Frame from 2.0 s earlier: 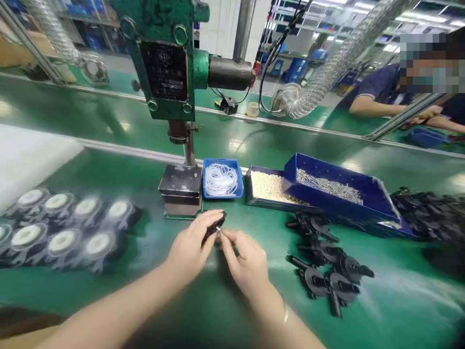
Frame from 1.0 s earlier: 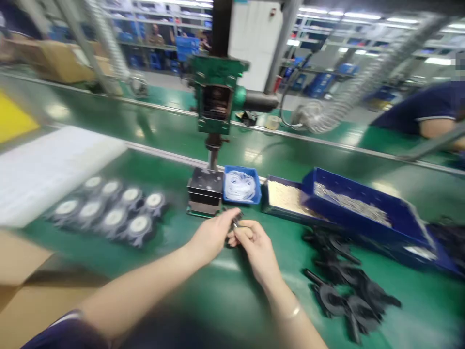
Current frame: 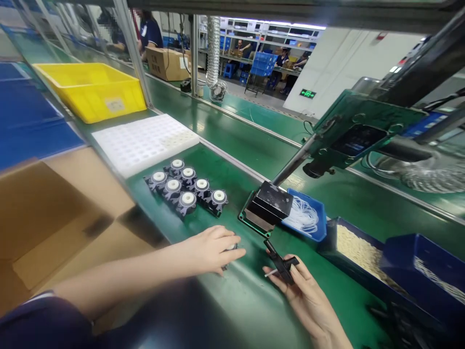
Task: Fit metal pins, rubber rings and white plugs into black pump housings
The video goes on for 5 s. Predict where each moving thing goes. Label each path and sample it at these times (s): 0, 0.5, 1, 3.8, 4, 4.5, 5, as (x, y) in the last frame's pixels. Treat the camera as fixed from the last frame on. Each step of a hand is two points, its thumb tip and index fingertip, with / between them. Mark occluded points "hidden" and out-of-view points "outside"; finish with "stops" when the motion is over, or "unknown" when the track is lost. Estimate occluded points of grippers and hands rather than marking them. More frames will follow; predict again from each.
black pump housing cover: (280, 263) (288, 249) (270, 258) (285, 249) (289, 284) (311, 303) (302, 301)
pump base with white rotor: (230, 251) (266, 259) (257, 259) (274, 260) (280, 293) (308, 314) (298, 313)
press lever with red knob: (464, 114) (464, 114) hidden hidden outside stops
left hand: (227, 273)/(246, 252) (260, 282)/(275, 236) (260, 278)/(273, 233) (281, 276)/(289, 239) (281, 315)/(292, 283) (305, 319)/(326, 304) (288, 309)/(315, 295)
right hand: (291, 264)/(286, 259) (294, 245)/(296, 248) (268, 255)/(274, 253) unknown

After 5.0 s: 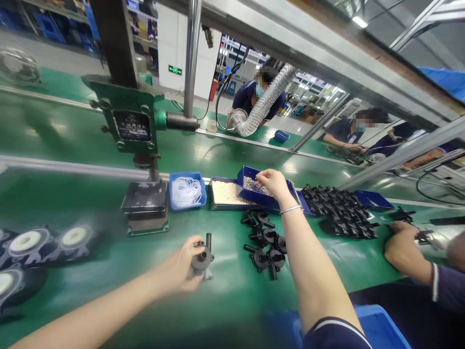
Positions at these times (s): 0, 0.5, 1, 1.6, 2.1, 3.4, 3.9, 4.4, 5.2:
small metal screw: hidden hidden (207, 241) (186, 228) (184, 233) (188, 256) hidden hidden hidden
small metal screw: hidden hidden hidden (224, 239) (217, 244) (210, 259) hidden hidden hidden
left hand: (197, 272)/(204, 248) (200, 269)/(201, 239) (206, 247)/(208, 249) (186, 231)/(179, 235) (182, 233)/(183, 229) (184, 267)/(192, 265) (184, 267)/(191, 266) (201, 275)/(208, 250) (204, 274)/(210, 254)
right hand: (255, 174)/(258, 177) (218, 233)/(220, 235) (212, 243)/(214, 244) (227, 236)/(230, 233) (222, 247)/(221, 242) (214, 273)/(209, 255) (214, 272)/(205, 259) (255, 188)/(259, 190) (254, 176)/(257, 180)

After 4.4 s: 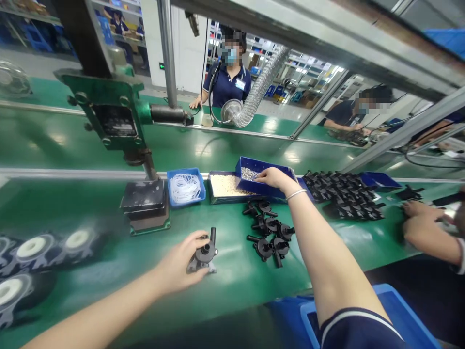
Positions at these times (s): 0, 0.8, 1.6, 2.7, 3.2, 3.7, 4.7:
black pump housing cover: (206, 252) (207, 253) (207, 253) (206, 253) (206, 251) (206, 253) (196, 236)
pump base with white rotor: (203, 265) (207, 264) (205, 266) (200, 266) (200, 266) (196, 265) (192, 249)
small metal screw: hidden hidden hidden hidden hidden (197, 265) (213, 254)
left hand: (205, 268)/(210, 242) (208, 266)/(213, 247) (203, 267)/(210, 242) (205, 271)/(206, 244) (205, 271)/(206, 245) (204, 272)/(205, 245) (198, 253)/(197, 228)
right hand: (254, 179)/(259, 180) (252, 167)/(256, 170) (251, 167)/(258, 168) (207, 239)/(203, 240) (212, 235)/(205, 235) (207, 273)/(193, 264) (216, 261)/(213, 256)

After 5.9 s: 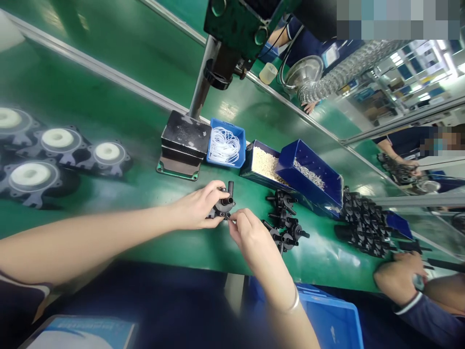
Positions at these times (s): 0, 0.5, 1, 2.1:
small metal screw: (230, 219) (229, 216) (190, 242) (222, 214)
right hand: (231, 221)/(230, 224) (233, 218)/(236, 216) (204, 251)/(208, 233) (228, 218)/(225, 215)

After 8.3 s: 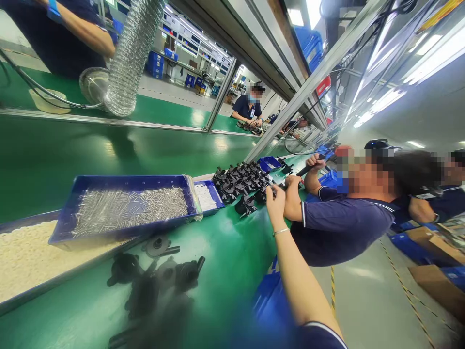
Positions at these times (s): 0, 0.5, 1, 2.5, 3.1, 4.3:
black pump housing cover: (272, 192) (259, 198) hidden hidden hidden hidden
right hand: (264, 190)/(268, 185) (253, 196)/(263, 192) (202, 196)/(204, 198) unknown

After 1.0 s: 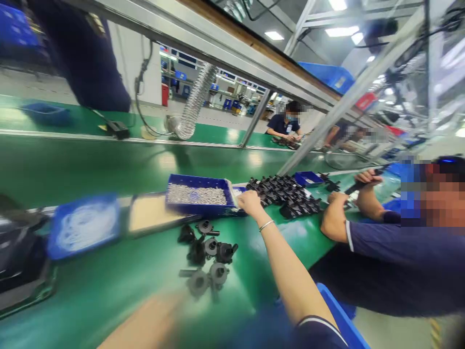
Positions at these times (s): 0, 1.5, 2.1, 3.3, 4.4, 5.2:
metal pin with white plug: hidden (101, 247) (58, 293) hidden (67, 283) (63, 293)
black pump housing cover: (187, 234) (187, 234) (187, 234) hidden (88, 281) (93, 274)
right hand: (238, 200)/(239, 202) (107, 244)/(115, 241) (51, 301)/(67, 303) unknown

